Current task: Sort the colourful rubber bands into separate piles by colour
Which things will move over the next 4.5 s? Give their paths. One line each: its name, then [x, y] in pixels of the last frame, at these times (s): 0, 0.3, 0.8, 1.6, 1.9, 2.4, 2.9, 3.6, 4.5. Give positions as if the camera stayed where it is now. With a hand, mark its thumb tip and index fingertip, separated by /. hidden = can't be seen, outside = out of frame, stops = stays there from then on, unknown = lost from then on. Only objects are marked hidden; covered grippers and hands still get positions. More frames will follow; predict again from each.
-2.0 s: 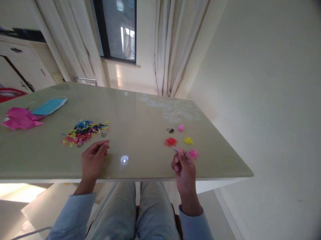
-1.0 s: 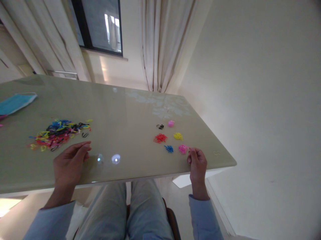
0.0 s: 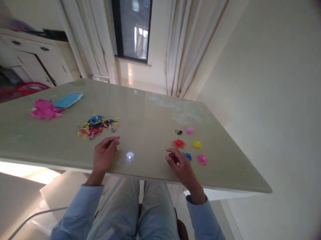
left hand: [118, 140]/[119, 137] [120, 140]/[122, 139] [76, 136]/[79, 133] [88, 134]/[90, 134] [89, 133]/[88, 134] [82, 130]/[83, 129] [89, 134]/[90, 134] [88, 130]/[90, 131] [139, 136]/[140, 134]
right hand: [168, 157]/[165, 152] [158, 153]/[155, 150] [158, 155]/[156, 154] stops

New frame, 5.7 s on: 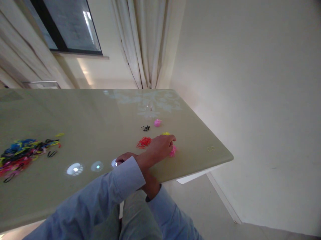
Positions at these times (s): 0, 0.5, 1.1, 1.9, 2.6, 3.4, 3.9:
pink rubber band: hidden hidden hidden hidden hidden [1, 167] [33, 159]
left hand: [170, 144]/[175, 142] [169, 147]/[172, 144] [90, 165]/[94, 163] [85, 165]/[91, 157] [76, 167]/[84, 162] [72, 167]/[79, 164] [81, 171]/[86, 172]
right hand: [122, 163]/[115, 172] [119, 168]/[114, 163] [118, 167]/[113, 168] [5, 182]/outside [9, 174]/[16, 178] [4, 165]/[8, 169] [27, 160]/[39, 157]

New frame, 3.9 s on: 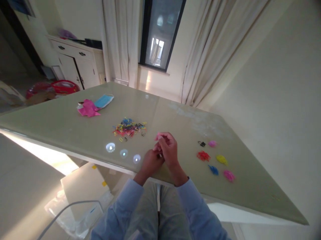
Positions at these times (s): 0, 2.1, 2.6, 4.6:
pink rubber band: [159, 136] [233, 177] hidden hidden
left hand: [164, 156]/[165, 158] [161, 148]/[159, 146] [161, 148]/[158, 146] [131, 131]/[132, 133]
right hand: [159, 136]/[158, 136] [236, 178]/[232, 173] [222, 170]/[219, 167] [186, 164]/[182, 165]

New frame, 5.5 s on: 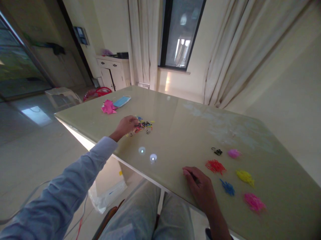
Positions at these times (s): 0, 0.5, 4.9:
pink rubber band: [138, 122] [150, 129] [247, 187]
left hand: [138, 122]/[137, 123] [151, 129]/[150, 129] [240, 183]/[243, 188]
right hand: [186, 171]/[182, 171] [187, 171]/[182, 172] [179, 179]/[175, 170]

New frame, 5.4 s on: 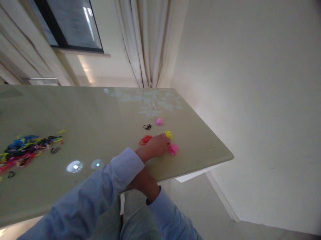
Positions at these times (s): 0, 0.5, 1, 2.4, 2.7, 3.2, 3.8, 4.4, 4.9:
pale pink rubber band: hidden hidden hidden hidden hidden [59, 140] [44, 143] [87, 153] [109, 160]
left hand: [167, 145]/[166, 150] [160, 141]/[165, 142] [79, 158]/[88, 156] [77, 161]/[85, 162] [77, 161]/[83, 163] [78, 160]/[86, 160] [77, 159]/[86, 155] [73, 160]/[82, 156] [72, 161]/[80, 157]

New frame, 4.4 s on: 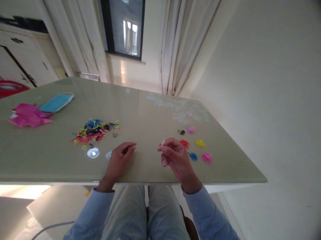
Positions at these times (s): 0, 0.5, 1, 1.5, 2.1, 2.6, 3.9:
pale pink rubber band: [163, 143] [179, 152] [187, 153] [213, 158] hidden hidden hidden
left hand: [134, 146]/[135, 145] [136, 147]/[135, 145] [136, 147]/[134, 145] [136, 147]/[134, 145] [136, 147]/[134, 145] [136, 147]/[135, 145] [107, 131]/[106, 135]
right hand: [162, 147]/[164, 147] [178, 156]/[179, 155] [187, 156]/[186, 155] [213, 156]/[212, 155] [215, 158]/[212, 155] [182, 156]/[178, 155] [170, 160]/[167, 160]

